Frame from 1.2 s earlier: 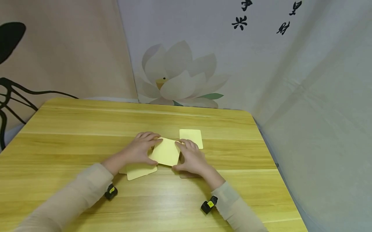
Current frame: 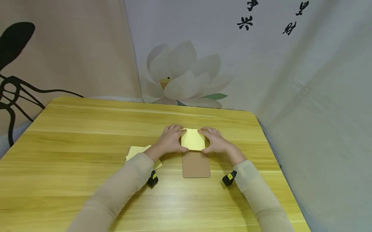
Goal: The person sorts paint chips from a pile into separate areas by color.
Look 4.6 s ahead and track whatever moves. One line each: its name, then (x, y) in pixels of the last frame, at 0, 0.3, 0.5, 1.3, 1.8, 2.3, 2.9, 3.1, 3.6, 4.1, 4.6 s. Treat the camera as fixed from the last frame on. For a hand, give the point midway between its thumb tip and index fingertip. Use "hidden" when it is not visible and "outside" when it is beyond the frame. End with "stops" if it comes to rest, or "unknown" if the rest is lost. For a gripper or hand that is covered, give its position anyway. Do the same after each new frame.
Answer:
yellow square paint chip: (139, 152) (139, 152) (139, 152) (139, 152) (139, 152) (139, 152) (139, 152) (139, 152) (144, 162) stops
left hand: (184, 140) (186, 139) (186, 140) (184, 141) (176, 146) (164, 153) (148, 158) (143, 160) (135, 166) stops

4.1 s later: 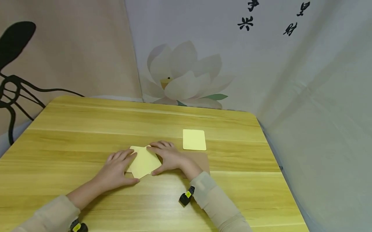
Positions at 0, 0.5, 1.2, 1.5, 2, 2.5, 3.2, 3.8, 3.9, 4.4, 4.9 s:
yellow square paint chip: (144, 162) (145, 163) (156, 159) (165, 156) (181, 149) (191, 143) (195, 139) stops
left hand: (135, 167) (136, 167) (147, 162) (156, 159) (172, 151) (181, 144) (185, 141) (185, 139) (185, 139) (178, 144) (161, 150)
right hand: (146, 160) (146, 161) (158, 157) (167, 154) (183, 149) (192, 143) (195, 139) (196, 139) (196, 140) (190, 144) (177, 150)

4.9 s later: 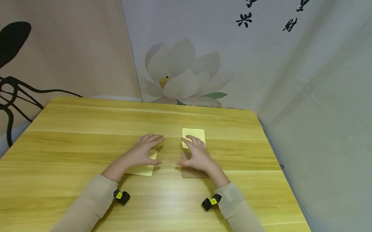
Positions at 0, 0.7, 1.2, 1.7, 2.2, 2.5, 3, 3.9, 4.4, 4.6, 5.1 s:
yellow square paint chip: (143, 168) (143, 168) (141, 164) (141, 163) (140, 162) (143, 161) (156, 158) (183, 148) (192, 141) (193, 140) (195, 139)
left hand: (160, 150) (141, 159) (135, 161) (135, 163) (135, 162) (138, 161) (152, 158) (178, 149) (186, 142) (188, 140) (189, 139)
right hand: (176, 150) (155, 159) (147, 163) (146, 163) unknown

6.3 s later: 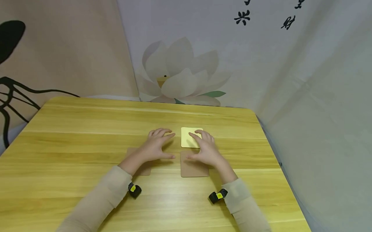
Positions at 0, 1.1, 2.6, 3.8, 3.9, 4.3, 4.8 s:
brown square paint chip: (138, 160) (138, 160) (138, 164) (138, 163) (137, 163) (137, 163) (147, 162)
left hand: (172, 145) (138, 159) (128, 162) (131, 162) (130, 162) (130, 161) (139, 161)
right hand: (184, 144) (155, 155) (140, 163) (139, 162) (139, 163) (140, 162) (149, 161)

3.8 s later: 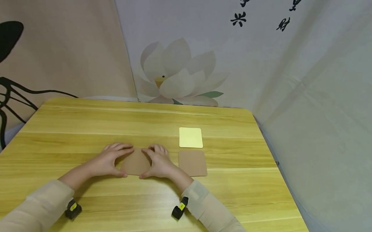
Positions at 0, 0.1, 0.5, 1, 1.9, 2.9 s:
brown square paint chip: (136, 161) (136, 162) (136, 162) (145, 161) (176, 162) (192, 164)
left hand: (129, 162) (128, 162) (128, 161) (138, 161) (168, 162) (185, 163)
right hand: (138, 162) (138, 162) (138, 161) (147, 161) (178, 162) (193, 164)

